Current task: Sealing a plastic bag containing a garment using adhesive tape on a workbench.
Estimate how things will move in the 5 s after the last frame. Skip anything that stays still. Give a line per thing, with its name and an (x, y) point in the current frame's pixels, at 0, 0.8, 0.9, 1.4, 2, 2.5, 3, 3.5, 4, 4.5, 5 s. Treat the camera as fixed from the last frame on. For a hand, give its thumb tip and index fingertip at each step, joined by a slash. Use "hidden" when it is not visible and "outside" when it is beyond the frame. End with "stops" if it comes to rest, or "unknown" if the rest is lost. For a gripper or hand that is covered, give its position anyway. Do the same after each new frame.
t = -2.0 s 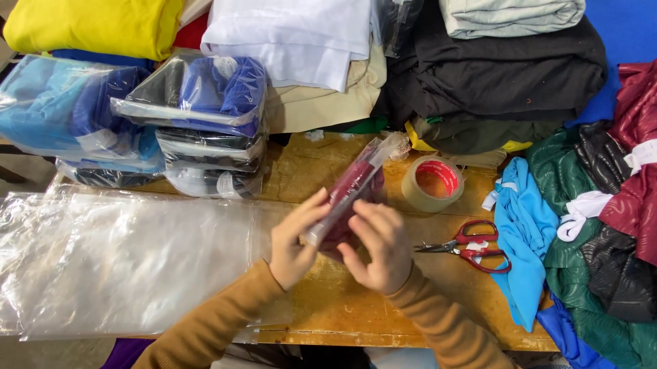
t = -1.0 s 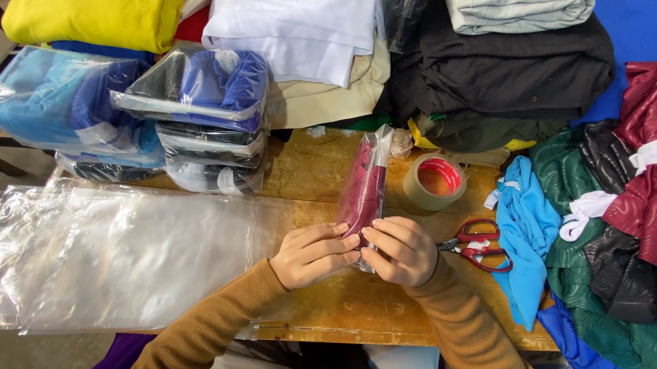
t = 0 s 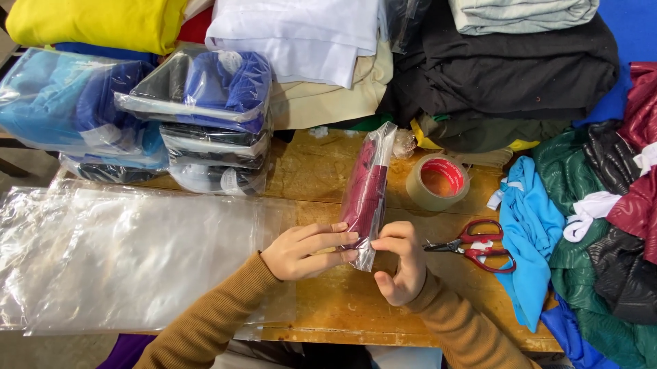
left hand: (343, 253)/(353, 251) (351, 261)/(353, 252) (345, 259)/(351, 253) (357, 254)/(353, 250) (344, 257)/(357, 256) (351, 246)/(361, 223) (352, 249)/(357, 241) (350, 251)/(355, 244) (373, 258)/(372, 237) (366, 259)/(364, 246) (366, 250)/(371, 231)
right hand: (379, 273)/(375, 245) (366, 252)/(361, 243) (367, 251)/(365, 245) (366, 248)/(367, 251) (363, 253)/(364, 256) (378, 245)/(369, 245) (358, 256)/(389, 239) (360, 252)/(383, 232) (358, 259)/(375, 230) (361, 245)/(370, 239) (367, 245)/(378, 235)

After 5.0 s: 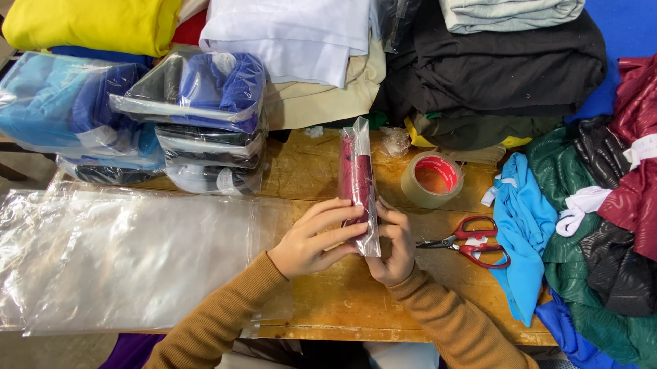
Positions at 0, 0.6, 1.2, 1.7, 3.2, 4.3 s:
maroon garment in clear plastic bag: (357, 187) (360, 185) (363, 181) (368, 177) stops
left hand: (361, 246)/(365, 228) (357, 241)/(367, 238) (366, 244)/(364, 246) (382, 240)/(388, 208) (374, 233)/(383, 221) (375, 230)/(383, 221)
right hand: (363, 242)/(374, 233) (368, 243)/(385, 236) (374, 240)/(373, 251) (391, 243)/(381, 242) (442, 183)/(445, 183) (435, 164)/(442, 176)

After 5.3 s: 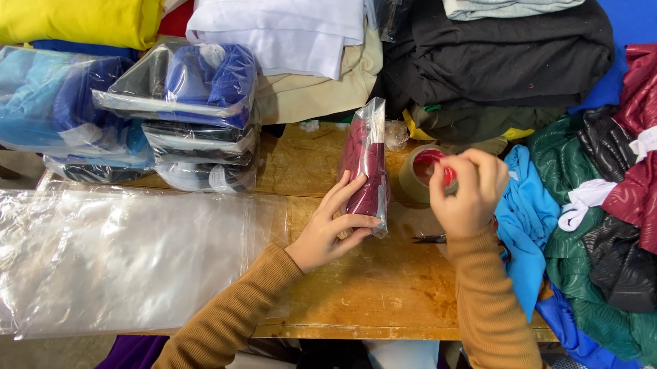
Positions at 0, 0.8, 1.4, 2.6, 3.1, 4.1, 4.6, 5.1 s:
strip of clear adhesive tape: (437, 174) (379, 239) (377, 232) (376, 226) (384, 245) (378, 243) (378, 237) hidden
right hand: (442, 162)/(442, 164) (384, 243)/(378, 255) (374, 253)/(372, 254) (374, 236)/(369, 242) (382, 254)/(398, 229) (379, 221)/(378, 225) (381, 218)/(385, 225) (380, 219)/(390, 225)

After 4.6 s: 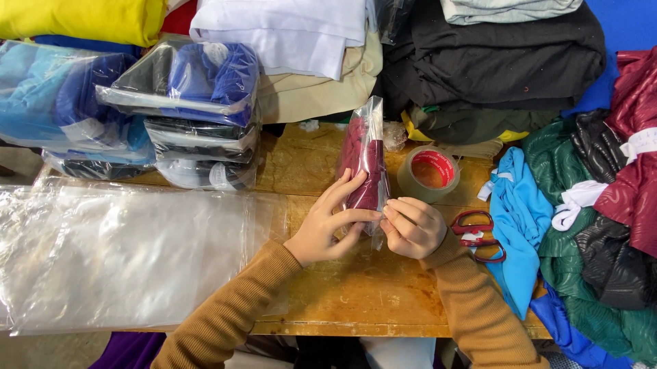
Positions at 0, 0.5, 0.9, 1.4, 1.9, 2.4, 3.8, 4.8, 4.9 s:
maroon garment in clear plastic bag: (362, 167) (364, 165) (364, 163) (365, 163) (358, 167) (342, 172) (346, 180) stops
left hand: (364, 222)/(379, 216) (378, 230)/(383, 214) (372, 224)/(381, 211) (367, 233)/(382, 214) (367, 225)/(367, 209) (351, 225)/(351, 200) (330, 202)/(326, 207) (336, 205)/(335, 204) (339, 209)/(335, 203)
right hand: (379, 216)/(384, 223) (378, 217)/(389, 223) (392, 228)/(387, 212) (371, 219)/(390, 186) (368, 226)/(389, 191) (348, 230)/(360, 200) (373, 215)/(363, 199) (378, 212)/(366, 199) (378, 212)/(366, 199)

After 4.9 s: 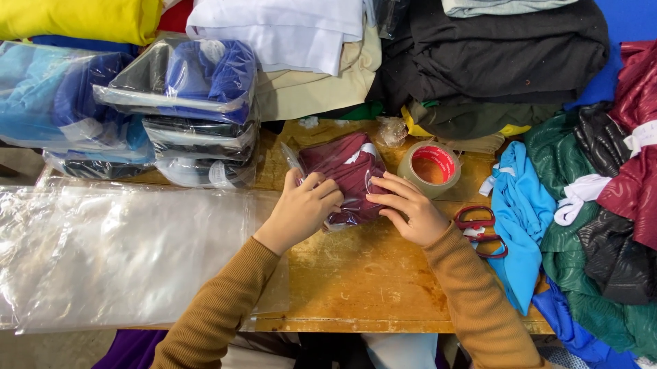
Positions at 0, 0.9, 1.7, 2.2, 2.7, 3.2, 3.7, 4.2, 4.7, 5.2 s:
left hand: (338, 206)/(334, 200) (335, 219)/(329, 206) (335, 230)/(327, 208) (334, 231)/(325, 209) (335, 228)/(325, 208) (354, 224)/(337, 221) (342, 214)/(325, 213) (331, 213)/(324, 215) (332, 226)/(325, 218) (338, 225)/(323, 220)
right hand: (377, 208)/(365, 195) (351, 212)/(354, 205) (350, 216)/(339, 217) (341, 221)/(343, 218) (346, 220)/(342, 220) (371, 211)/(363, 195) (368, 216)/(364, 206) (369, 215)/(364, 210) (354, 228)/(352, 209) (356, 227)/(361, 211)

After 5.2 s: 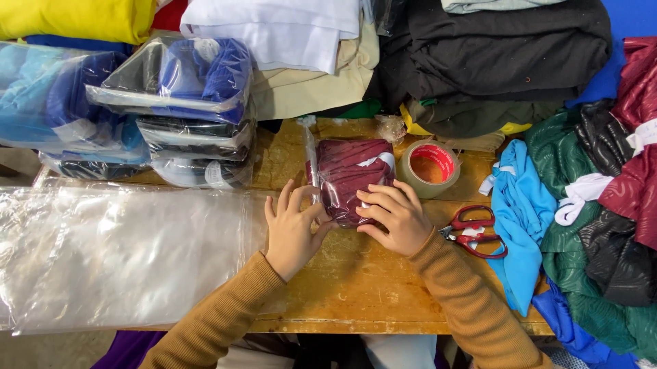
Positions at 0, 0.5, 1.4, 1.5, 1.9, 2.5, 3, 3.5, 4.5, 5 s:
maroon garment in clear plastic bag: (352, 180) (351, 181) (349, 182) (349, 181) (350, 182) (351, 184) (342, 199) (346, 180) (345, 186) (343, 200)
left hand: (336, 226)/(320, 221) (338, 218)/(324, 218) (347, 233)/(340, 208) (344, 226)/(338, 211) (343, 222)/(339, 219) (346, 238)/(337, 180) (300, 177)/(313, 180) (346, 243)/(331, 201) (355, 252)/(341, 201) (343, 274)/(350, 232)
right hand: (354, 228)/(359, 212) (347, 222)/(354, 214) (347, 234)/(345, 212) (353, 230)/(350, 215) (356, 223)/(353, 218) (360, 225)/(356, 199) (377, 229)/(373, 229) (360, 211)/(360, 178) (352, 243)/(355, 232) (344, 260)/(344, 259)

